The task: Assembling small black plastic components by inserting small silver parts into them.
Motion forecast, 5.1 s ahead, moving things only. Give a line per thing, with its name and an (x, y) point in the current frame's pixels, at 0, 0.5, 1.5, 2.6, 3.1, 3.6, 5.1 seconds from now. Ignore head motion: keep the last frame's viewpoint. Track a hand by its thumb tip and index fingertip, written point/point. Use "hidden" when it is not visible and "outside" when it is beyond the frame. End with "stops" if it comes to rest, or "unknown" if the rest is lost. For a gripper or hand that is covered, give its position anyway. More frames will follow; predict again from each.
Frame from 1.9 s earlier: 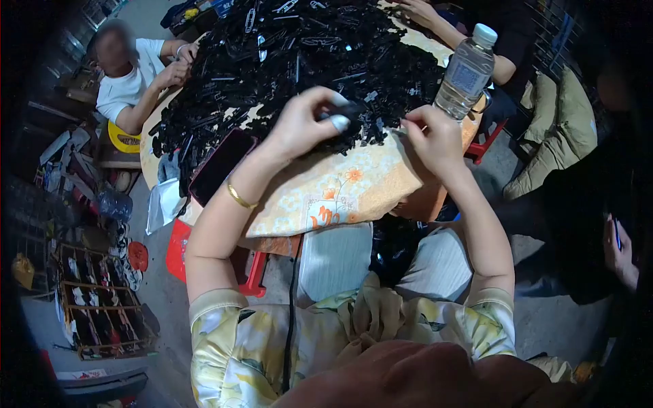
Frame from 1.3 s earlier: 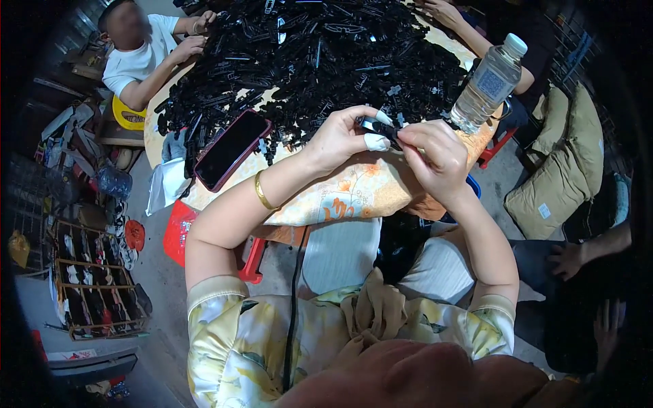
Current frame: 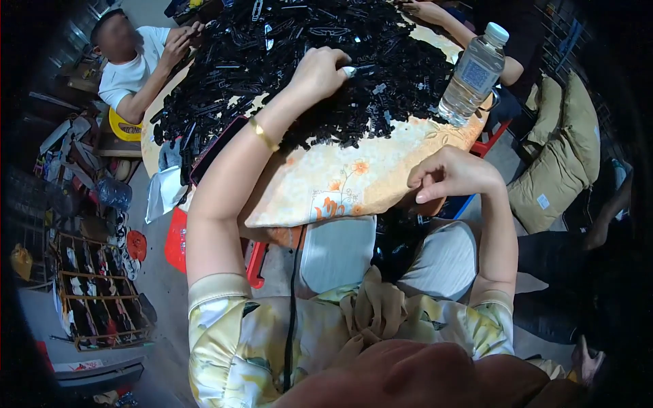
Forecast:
black hair clip: hidden (345, 50) (367, 132) (371, 149) (385, 154) hidden hidden
left hand: (346, 70)/(342, 60) (341, 62)/(334, 49) (375, 145)/(379, 126) (371, 157)/(379, 153) (381, 171)/(387, 152) (232, 65)/(212, 70) (354, 102)/(341, 77)
right hand: (422, 200)/(418, 186) (389, 140)/(390, 132) (393, 149)/(389, 138) (389, 166)/(386, 156) (398, 170)/(401, 153) (397, 188)/(396, 175) (413, 136)/(418, 130)

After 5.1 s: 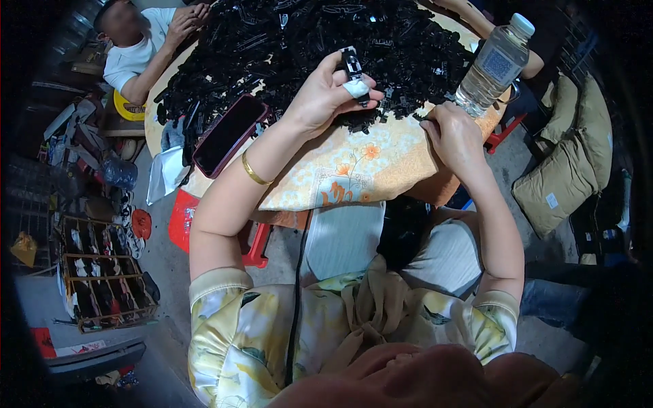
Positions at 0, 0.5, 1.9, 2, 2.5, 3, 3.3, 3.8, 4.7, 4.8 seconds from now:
black hair clip: (354, 73) (383, 107) (374, 140) (377, 138) (397, 138) hidden hidden hidden hidden hidden
black hair clip: hidden hidden hidden hidden hidden hidden (292, 47) (388, 120) (379, 119) (381, 131)
small silver metal insert: (419, 117) (400, 112) (385, 136) (388, 133) hidden hidden hidden hidden hidden hidden
left hand: (367, 81)/(353, 55) (386, 115)/(390, 102) (384, 120)/(389, 135) (384, 121)/(390, 134) (387, 148)/(392, 135) (280, 80)/(285, 64) (303, 63)/(302, 47) (386, 128)/(391, 112) (373, 96)/(389, 96) (380, 111)/(395, 118)
right hand: (428, 121)/(434, 115) (406, 116)/(412, 104) (407, 151)/(401, 136) (410, 150)/(401, 134) (407, 150)/(408, 132) (423, 159)/(421, 141) (412, 113)/(417, 109) (409, 126)/(412, 114) (424, 131)/(417, 121) (411, 147)/(402, 136)

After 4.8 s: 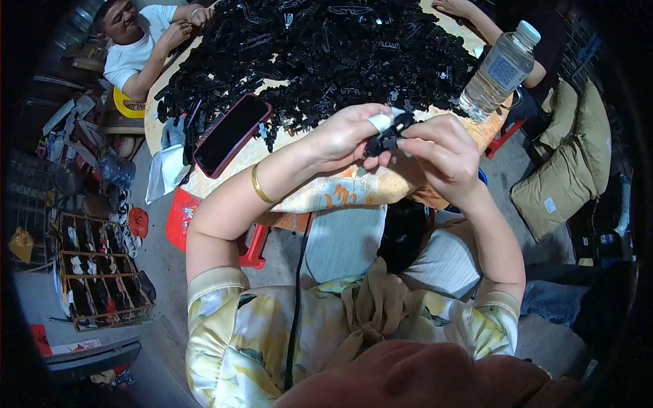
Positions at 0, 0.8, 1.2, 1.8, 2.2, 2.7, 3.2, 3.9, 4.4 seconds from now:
black hair clip: (388, 136) (403, 148) hidden hidden hidden hidden hidden hidden hidden
black hair clip: hidden hidden hidden (353, 65) (384, 102) (389, 107) (388, 108) (380, 144) (400, 145)
small silver metal insert: hidden hidden hidden (415, 113) (404, 109) (403, 112) (398, 124) (391, 141) hidden
left hand: (387, 115)/(401, 122) (395, 158)/(401, 137) (290, 69)/(294, 44) (335, 55)/(339, 53) (386, 112)/(390, 94) (394, 120)/(399, 101) (394, 121)/(395, 97) (391, 126)/(396, 138) (392, 158)/(397, 138)
right hand: (417, 152)/(409, 140) (407, 158)/(413, 137) (432, 184)/(434, 170) (420, 123)/(420, 113) (416, 123)/(418, 112) (416, 130)/(415, 119) (414, 126)/(416, 118) (408, 149)/(408, 137) (404, 159)/(409, 144)

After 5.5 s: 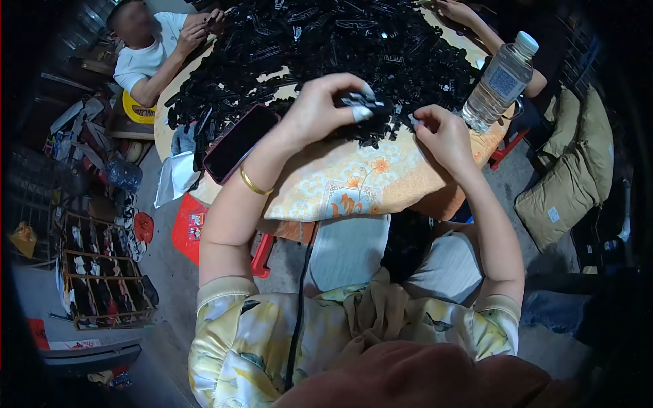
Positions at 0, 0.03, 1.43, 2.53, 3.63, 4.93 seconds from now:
black hair clip: (359, 101) (367, 110) (382, 149) (407, 157) hidden hidden
black hair clip: hidden hidden hidden hidden (376, 90) (406, 151)
small silver metal insert: (414, 120) (413, 121) (391, 146) hidden hidden hidden
left hand: (357, 108)/(358, 90) (367, 117)/(367, 98) (387, 130)/(398, 139) (394, 155)/(400, 131) (365, 97)/(367, 80) (383, 118)/(385, 85)
right hand: (415, 125)/(418, 115) (415, 125)/(418, 115) (412, 160)/(404, 146) (422, 172)/(422, 154) (422, 125)/(424, 119) (416, 169)/(416, 159)

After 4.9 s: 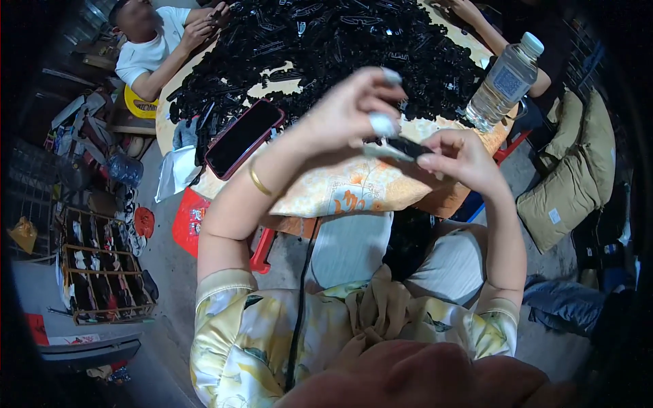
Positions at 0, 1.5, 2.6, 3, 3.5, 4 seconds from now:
black hair clip: hidden (398, 116) (397, 143) (409, 149) (443, 199) hidden
left hand: (388, 114)/(390, 82) (399, 130)/(402, 111) (397, 151)/(404, 146) (406, 159)/(410, 142) (327, 56)/(326, 44) (291, 65)/(280, 53)
right hand: (420, 167)/(420, 156) (417, 134)/(420, 123) (418, 160)/(414, 146) (417, 160)/(420, 133) (447, 203)/(444, 189) (414, 121)/(418, 106)

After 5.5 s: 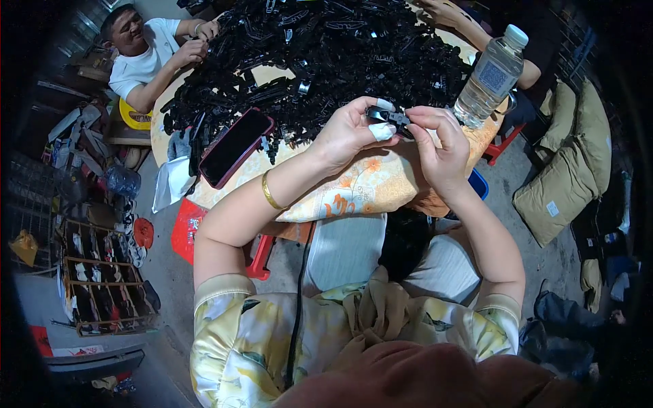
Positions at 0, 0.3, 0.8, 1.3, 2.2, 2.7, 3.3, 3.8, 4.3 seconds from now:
black hair clip: hidden hidden hidden hidden (305, 74) (379, 120) (382, 123) (381, 129) (373, 151)
small silver metal insert: hidden hidden hidden hidden hidden (413, 118) (392, 127) (402, 124) (383, 147)
left hand: (390, 128)/(391, 109) (389, 124)/(391, 105) (392, 132)/(395, 113) (392, 141)/(396, 120) (307, 82)/(301, 66) (380, 130)/(381, 112) (391, 138)/(391, 118) (379, 114)/(395, 115) (384, 135)/(388, 146)
right hand: (413, 127)/(415, 120) (410, 130)/(413, 122) (413, 129)/(416, 123) (397, 148)/(399, 122) (426, 127)/(421, 111) (422, 119)/(426, 106) (404, 140)/(404, 131) (422, 136)/(416, 128) (402, 159)/(395, 147)

